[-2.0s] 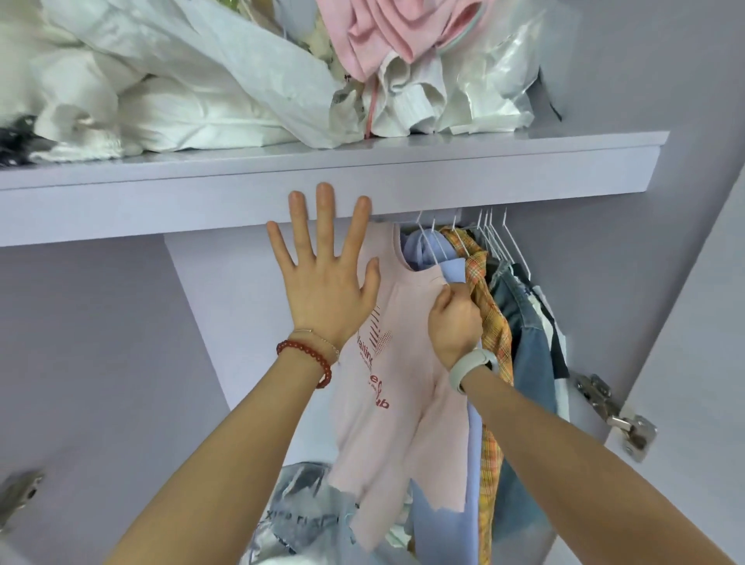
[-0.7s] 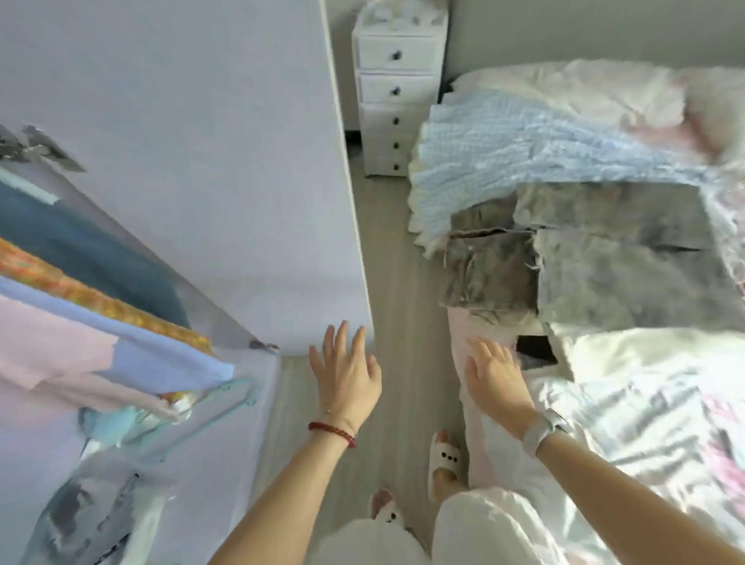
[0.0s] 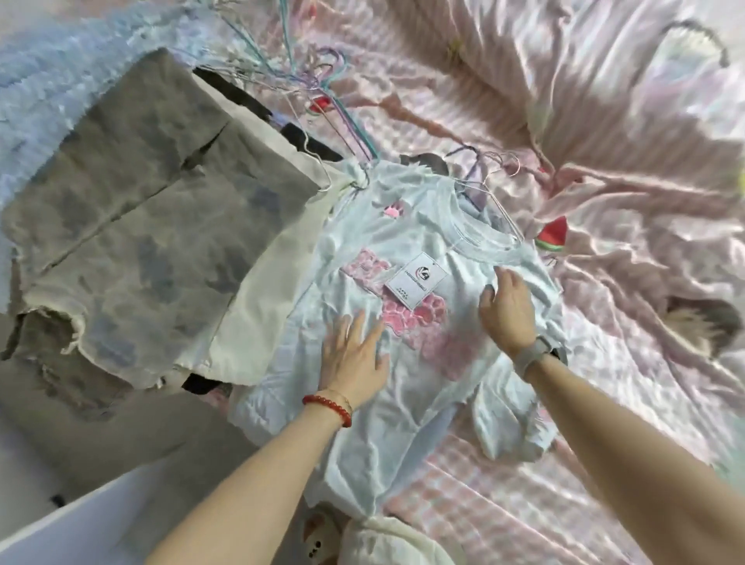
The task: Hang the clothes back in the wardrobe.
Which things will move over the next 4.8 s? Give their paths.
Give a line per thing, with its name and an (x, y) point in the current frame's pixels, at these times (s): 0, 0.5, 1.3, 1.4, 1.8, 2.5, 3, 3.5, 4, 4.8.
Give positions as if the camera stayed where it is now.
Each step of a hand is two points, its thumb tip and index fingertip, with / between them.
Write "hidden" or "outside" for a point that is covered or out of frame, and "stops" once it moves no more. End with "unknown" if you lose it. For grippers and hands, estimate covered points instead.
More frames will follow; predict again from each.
white paw-print shirt on hanger: (407, 326) (398, 328) (418, 390) (400, 387) (278, 460) outside outside hidden hidden hidden
left hand: (383, 347)/(377, 308) (399, 345)/(399, 314) (399, 311)/(386, 324) (347, 337)/(340, 350) outside/(18, 561) unknown
right hand: (491, 287)/(498, 273) (520, 250)/(519, 262) (533, 301)/(525, 311) (488, 296)/(488, 301) (249, 369)/(253, 352) outside unknown

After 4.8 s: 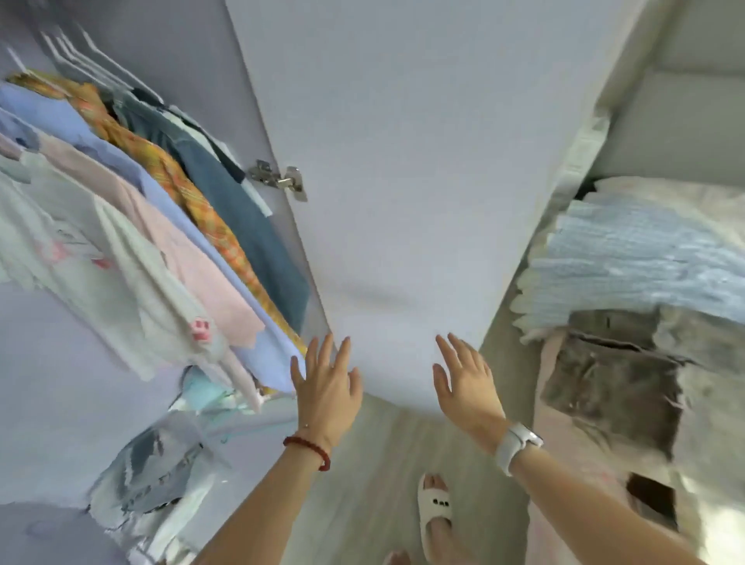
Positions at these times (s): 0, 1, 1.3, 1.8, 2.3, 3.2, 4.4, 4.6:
white sequined shirt on hanger: outside outside outside outside outside (554, 529) (164, 373) (127, 338)
left hand: (354, 379)/(348, 359) outside outside outside outside (514, 403)/(485, 408) outside outside
right hand: (438, 363)/(438, 335) outside outside outside outside (726, 482)/(711, 486) (73, 244)/(94, 250) (27, 174)/(42, 196)

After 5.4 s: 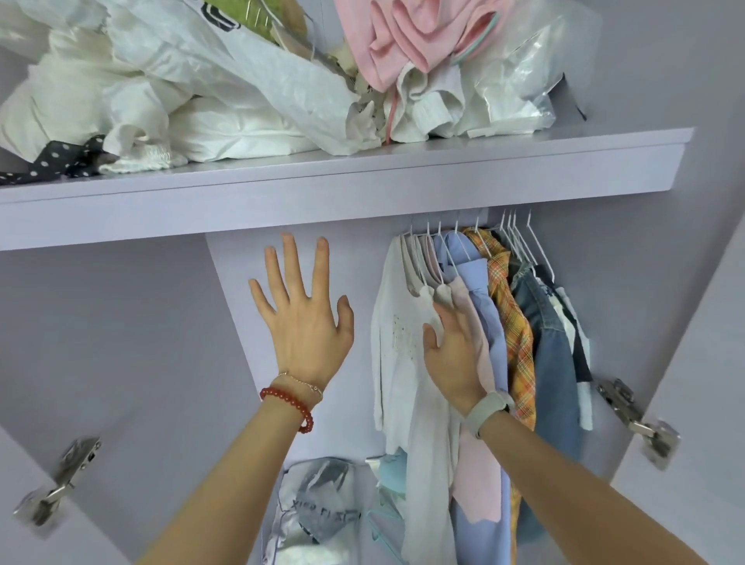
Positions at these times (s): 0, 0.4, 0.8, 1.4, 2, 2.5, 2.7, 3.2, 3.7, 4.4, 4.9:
grey lettered sweater on purple hanger: hidden hidden hidden hidden hidden hidden hidden hidden hidden outside (296, 554)
left hand: (340, 297)/(320, 239) (419, 487)/(420, 442) outside unknown
right hand: (429, 323)/(433, 298) (540, 520)/(543, 486) outside unknown

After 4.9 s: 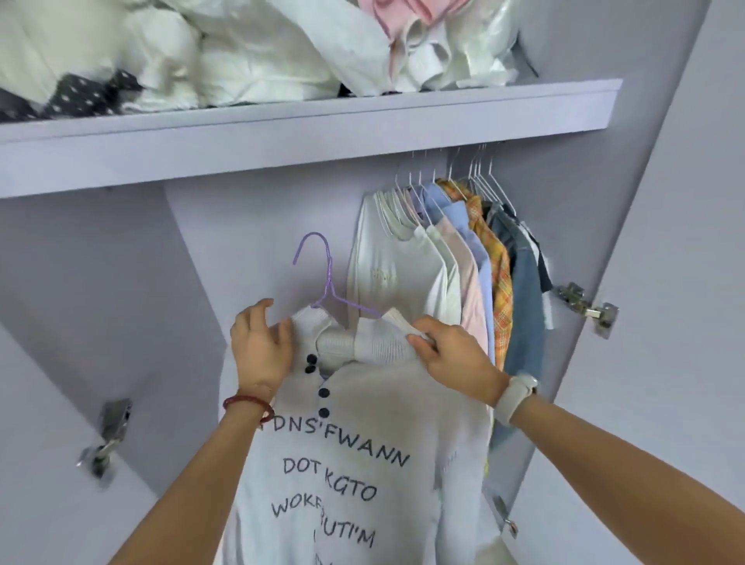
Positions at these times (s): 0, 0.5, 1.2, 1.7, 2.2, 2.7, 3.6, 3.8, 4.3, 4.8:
grey lettered sweater on purple hanger: (343, 460) (364, 314) (390, 302) (408, 299) stops
left hand: (285, 321)/(273, 306) (343, 183)/(337, 125) (346, 188)/(335, 129) (404, 383)/(398, 354) outside outside unknown
right hand: (409, 332)/(410, 329) (399, 237)/(399, 246) (403, 242)/(402, 248) (493, 375)/(487, 359) outside unknown

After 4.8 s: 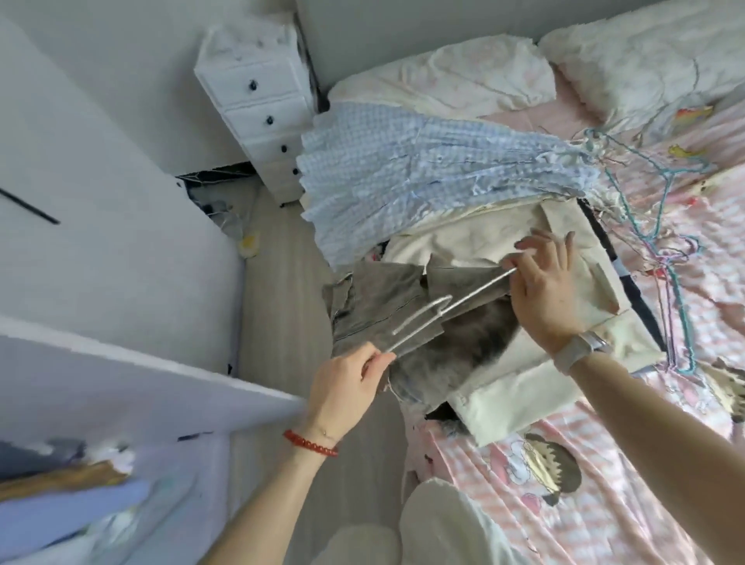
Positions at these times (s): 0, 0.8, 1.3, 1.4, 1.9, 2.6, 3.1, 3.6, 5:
camouflage trousers on hanger: (425, 326) outside outside outside outside outside stops
beige trousers on hanger: (524, 326) (524, 326) (524, 326) (524, 326) (524, 326) (524, 326) (524, 326) (524, 326) (575, 281)
left hand: (388, 351)/(376, 368) outside unknown
right hand: (515, 259)/(507, 261) outside outside outside unknown

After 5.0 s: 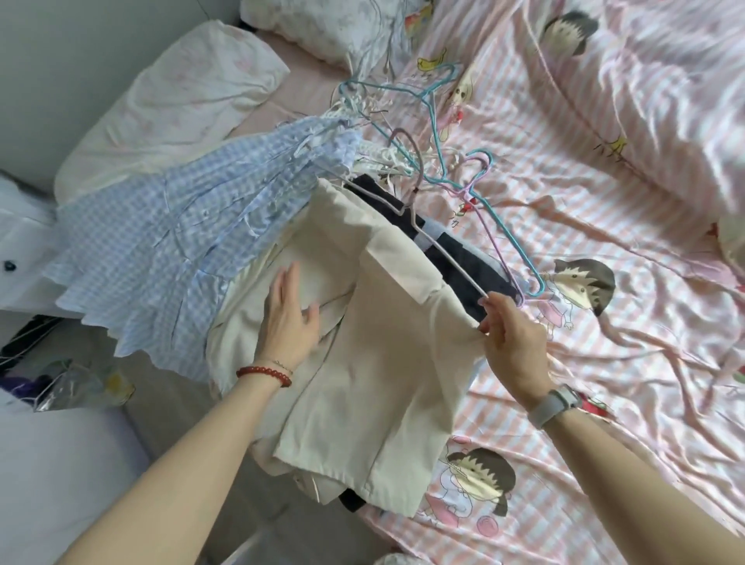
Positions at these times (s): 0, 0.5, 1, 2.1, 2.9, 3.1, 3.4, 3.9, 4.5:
beige trousers on hanger: (355, 344) (359, 393) outside outside hidden hidden hidden hidden hidden
left hand: (313, 298)/(290, 257) (248, 346)/(246, 354) outside unknown
right hand: (497, 309)/(484, 298) (475, 284)/(468, 278) outside unknown

